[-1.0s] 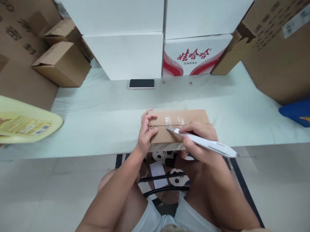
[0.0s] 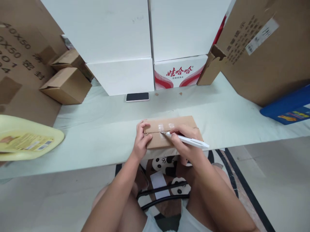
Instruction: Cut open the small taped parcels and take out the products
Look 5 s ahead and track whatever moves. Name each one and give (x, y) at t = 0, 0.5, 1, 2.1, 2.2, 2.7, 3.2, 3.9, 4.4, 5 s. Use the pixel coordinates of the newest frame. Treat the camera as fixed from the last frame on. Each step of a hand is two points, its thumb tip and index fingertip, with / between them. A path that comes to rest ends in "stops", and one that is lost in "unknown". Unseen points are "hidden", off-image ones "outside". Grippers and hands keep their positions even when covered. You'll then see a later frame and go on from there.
white utility knife: (186, 140) (193, 143) (231, 140) (193, 144) (195, 144) (197, 117) hidden hidden hidden hidden
yellow product box: hidden hidden hidden hidden hidden (169, 130) (169, 130) (169, 130) (169, 130) (161, 126)
left hand: (151, 135)/(149, 125) (152, 134)/(146, 123) (147, 129)/(143, 131) (153, 134)/(151, 132) (152, 134)/(151, 133) (149, 144)/(150, 142) (154, 140)/(155, 134) (149, 140)/(141, 132) (149, 137)/(141, 135) (152, 135)/(141, 135)
right hand: (173, 133)/(170, 137) (177, 135)/(171, 137) (237, 129)/(212, 125) (173, 136)/(174, 141) (176, 135)/(175, 140) (190, 126)/(194, 118) (208, 128)/(193, 129) (206, 122)/(204, 124) (166, 135)/(170, 138) (167, 120)/(170, 125)

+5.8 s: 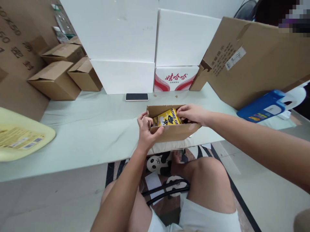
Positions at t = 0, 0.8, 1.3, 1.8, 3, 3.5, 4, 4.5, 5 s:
small brown cardboard parcel: (172, 124) (171, 118) (107, 114) (101, 115) (101, 115) (101, 115) (101, 115) (101, 115) (102, 124)
yellow product box: (168, 118) (169, 115) (171, 120) (172, 123) (183, 83) (207, 100) (198, 87) (197, 84) (197, 84)
left hand: (161, 127)/(151, 126) (143, 129)/(145, 131) (76, 120)/(84, 128) (160, 133)/(154, 124) (170, 87)/(162, 83) (157, 123)/(155, 119) (156, 125)/(154, 120) (158, 125)/(156, 121) (159, 126)/(155, 123)
right hand: (176, 116)/(177, 117) (175, 115)/(186, 111) unknown

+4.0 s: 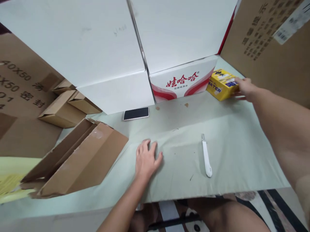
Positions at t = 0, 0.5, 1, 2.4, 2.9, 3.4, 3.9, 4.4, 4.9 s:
small brown cardboard parcel: (77, 159) (77, 159) (83, 168) (234, 74) (224, 69) stops
small brown cardboard parcel: (85, 102) (85, 102) (85, 102) (85, 102) (85, 102) (85, 102) (81, 105) (83, 112) (134, 167)
left hand: (157, 151)/(156, 144) (159, 154)/(157, 146) (160, 156)/(157, 149) (158, 152)/(156, 145) (161, 154)/(158, 147) (125, 172)/(129, 171) (124, 167)/(133, 161) (110, 161)/(114, 156) (85, 173)/(90, 156)
right hand: (233, 79)/(232, 82) (180, 107)/(179, 104) (98, 142)/(102, 137) (268, 67)/(253, 72) (216, 137)/(212, 127) (179, 157)/(182, 149) (82, 120)/(79, 109) (80, 124)/(77, 113) (159, 165)/(155, 153)

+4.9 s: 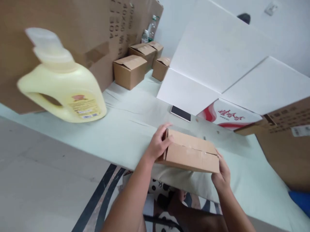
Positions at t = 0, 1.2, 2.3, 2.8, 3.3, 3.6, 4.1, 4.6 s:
white utility knife: (227, 176) (227, 176) (249, 184) (274, 191) (241, 160) stops
small brown cardboard parcel: (190, 152) (210, 160) (211, 159) (210, 159) (202, 158) (208, 161) (217, 167) (216, 167)
pink product box: hidden hidden hidden hidden hidden (217, 158) (217, 158) (209, 163)
left hand: (171, 135)/(171, 125) (198, 156)/(199, 140) (198, 154)/(198, 142) (200, 153)/(197, 140) (201, 142)/(188, 141) (207, 142)/(198, 149) (213, 153)/(199, 158) (215, 157)/(201, 158)

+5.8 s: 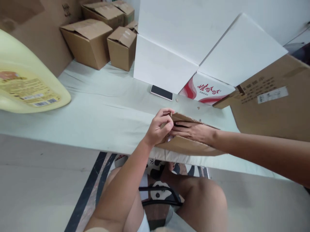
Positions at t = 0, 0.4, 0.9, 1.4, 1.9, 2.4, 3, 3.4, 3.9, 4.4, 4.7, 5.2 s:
small brown cardboard parcel: (191, 136) (191, 137) (180, 134) (161, 117) (137, 95) (137, 95) (137, 95) (137, 95) (137, 95) (137, 95) (137, 95) (133, 101)
pink product box: (182, 129) (188, 126) (201, 119) (192, 130) (184, 127) (187, 125) (223, 87) (226, 102) (227, 111) (220, 103) (225, 101) (225, 101)
left hand: (173, 123)/(170, 130) (174, 128)/(168, 126) (158, 117)/(153, 114) unknown
right hand: (185, 134)/(167, 138) (179, 135)/(166, 130) (214, 133)/(205, 125) (191, 140)/(202, 122) (180, 143)/(183, 133) (196, 132)/(194, 122) (231, 91)/(232, 84) unknown

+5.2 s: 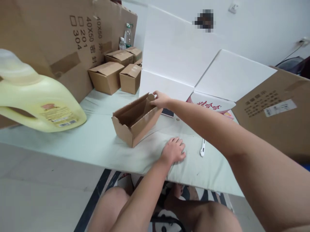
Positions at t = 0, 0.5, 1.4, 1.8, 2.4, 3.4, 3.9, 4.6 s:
small brown cardboard parcel: (137, 119) (206, 114) (242, 120) (236, 114) stops
small brown cardboard parcel: (130, 79) (130, 79) (130, 79) (130, 79) (130, 79) (127, 81) (149, 127) (188, 148)
left hand: (185, 153)/(183, 147) (183, 150)/(184, 146) (182, 148)/(184, 143) (182, 148)/(183, 143) (179, 153)/(179, 140) (154, 144)/(161, 138) (131, 130)/(127, 122) (171, 141)/(172, 134)
right hand: (151, 104)/(153, 96) (223, 131)/(228, 129) (251, 128)/(252, 126) unknown

